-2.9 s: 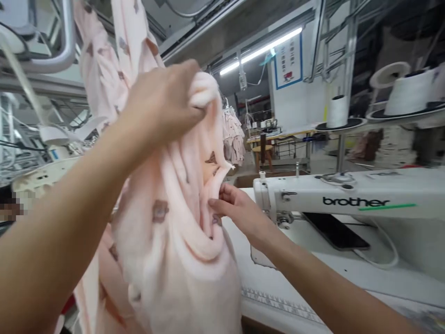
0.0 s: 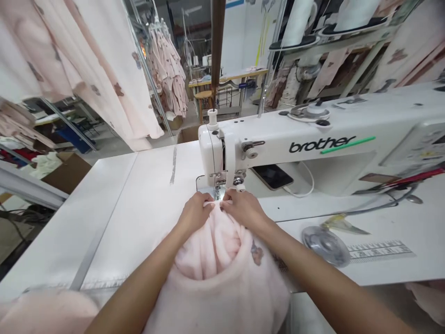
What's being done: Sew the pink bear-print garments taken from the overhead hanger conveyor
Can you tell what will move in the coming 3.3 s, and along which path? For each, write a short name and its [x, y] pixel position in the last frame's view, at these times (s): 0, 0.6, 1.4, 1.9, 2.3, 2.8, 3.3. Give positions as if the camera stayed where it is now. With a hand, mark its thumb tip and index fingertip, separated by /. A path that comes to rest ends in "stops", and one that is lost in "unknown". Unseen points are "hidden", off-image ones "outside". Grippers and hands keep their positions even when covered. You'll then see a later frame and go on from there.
pink bear-print fleece garment: [219, 278] [224, 266] [219, 260] [222, 265] [223, 266] [224, 263] [222, 261]
left hand: [210, 204]/[213, 205] [212, 196]/[214, 198] [209, 193]/[213, 193] stops
right hand: [226, 202]/[225, 204] [228, 195]/[228, 196] [231, 193]/[228, 194] [229, 191]/[228, 192] [228, 191]/[228, 191] [233, 186]/[230, 192] [233, 186]/[230, 189]

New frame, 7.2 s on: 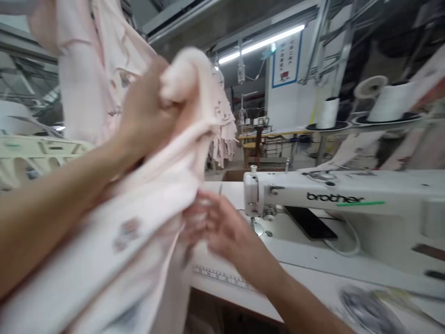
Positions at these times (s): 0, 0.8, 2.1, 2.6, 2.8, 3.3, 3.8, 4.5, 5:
pink bear-print fleece garment: [136, 227] [214, 272] [249, 295] [237, 290] [243, 287] [247, 274] [248, 287] [248, 276] [250, 273]
left hand: [189, 102]/[184, 91] [206, 236]/[205, 237] [245, 256]/[255, 261] [237, 241]/[243, 244] [241, 239]/[243, 230] [255, 228]/[249, 230] [248, 225]/[248, 228] stops
right hand: [199, 232]/[192, 202] [229, 253]/[224, 252] [250, 249]/[254, 258] [250, 257]/[251, 259] [252, 250]/[251, 257] [257, 227]/[258, 239] [260, 229]/[260, 234] unknown

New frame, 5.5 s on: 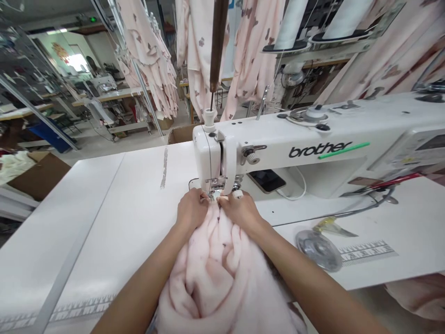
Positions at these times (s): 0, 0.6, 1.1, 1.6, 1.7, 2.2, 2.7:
pink bear-print fleece garment: [219, 276] [224, 281] [229, 284] [226, 281] [227, 280] [225, 271] outside
left hand: [202, 200]/[206, 201] [202, 195]/[203, 195] [204, 194]/[204, 194] [204, 195]/[206, 195] [203, 196]/[205, 197] [204, 198]/[205, 202] [190, 248]/[184, 250]
right hand: [224, 198]/[222, 201] [223, 195]/[222, 194] [222, 194]/[221, 198] [226, 191]/[224, 198] [226, 191]/[223, 198] [225, 190]/[222, 196] [207, 231]/[217, 237]

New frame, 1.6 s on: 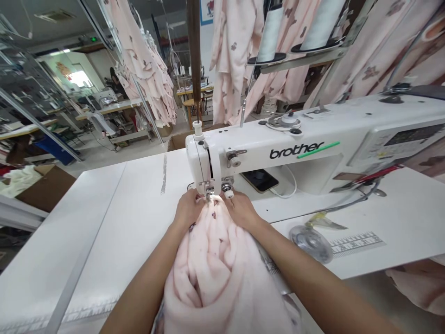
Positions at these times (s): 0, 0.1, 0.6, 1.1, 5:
pink bear-print fleece garment: [221, 274] [221, 272] [219, 265] outside hidden
left hand: [202, 199]/[204, 198] [202, 199]/[204, 200] [202, 201]/[204, 205] [189, 247]/[184, 249] unknown
right hand: [222, 193]/[221, 200] [222, 193]/[221, 200] [221, 193]/[220, 198] [203, 230]/[213, 236] unknown

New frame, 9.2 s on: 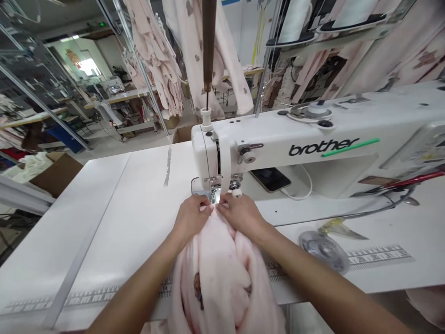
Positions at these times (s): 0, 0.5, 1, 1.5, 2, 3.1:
pink bear-print fleece garment: [222, 276] [220, 267] [223, 263] [223, 274] [223, 274] [220, 260]
left hand: [210, 206]/[210, 210] [209, 200]/[212, 200] [207, 197]/[210, 197] [206, 196]/[209, 197] [205, 193]/[207, 195] [203, 194]/[207, 191]
right hand: [222, 204]/[221, 208] [228, 199]/[227, 202] [226, 198]/[226, 203] [226, 195]/[225, 197] [225, 194]/[225, 197] [227, 190]/[225, 194]

